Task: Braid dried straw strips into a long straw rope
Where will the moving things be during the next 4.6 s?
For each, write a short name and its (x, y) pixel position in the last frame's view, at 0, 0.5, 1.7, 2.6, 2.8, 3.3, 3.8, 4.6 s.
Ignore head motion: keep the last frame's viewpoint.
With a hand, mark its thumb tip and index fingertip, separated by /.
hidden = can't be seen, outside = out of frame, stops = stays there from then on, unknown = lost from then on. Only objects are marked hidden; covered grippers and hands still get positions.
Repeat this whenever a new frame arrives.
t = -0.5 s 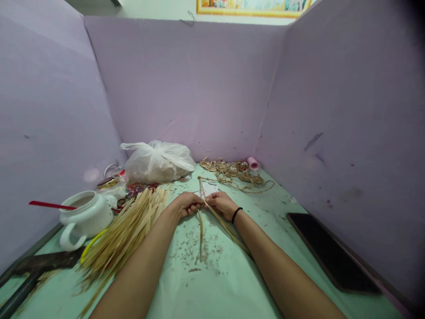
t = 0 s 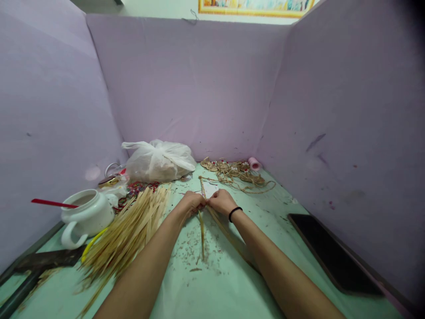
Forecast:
left hand: (205, 206)/(202, 204) (204, 201)/(201, 201) (203, 204)/(196, 203) (204, 210)/(204, 211) (198, 197)/(198, 202) unknown
right hand: (210, 203)/(211, 206) (208, 205)/(208, 206) (203, 204)/(202, 204) (204, 206)/(207, 205) (203, 205)/(205, 206) (205, 206)/(205, 208) (203, 210)/(205, 210) (203, 205)/(202, 204)

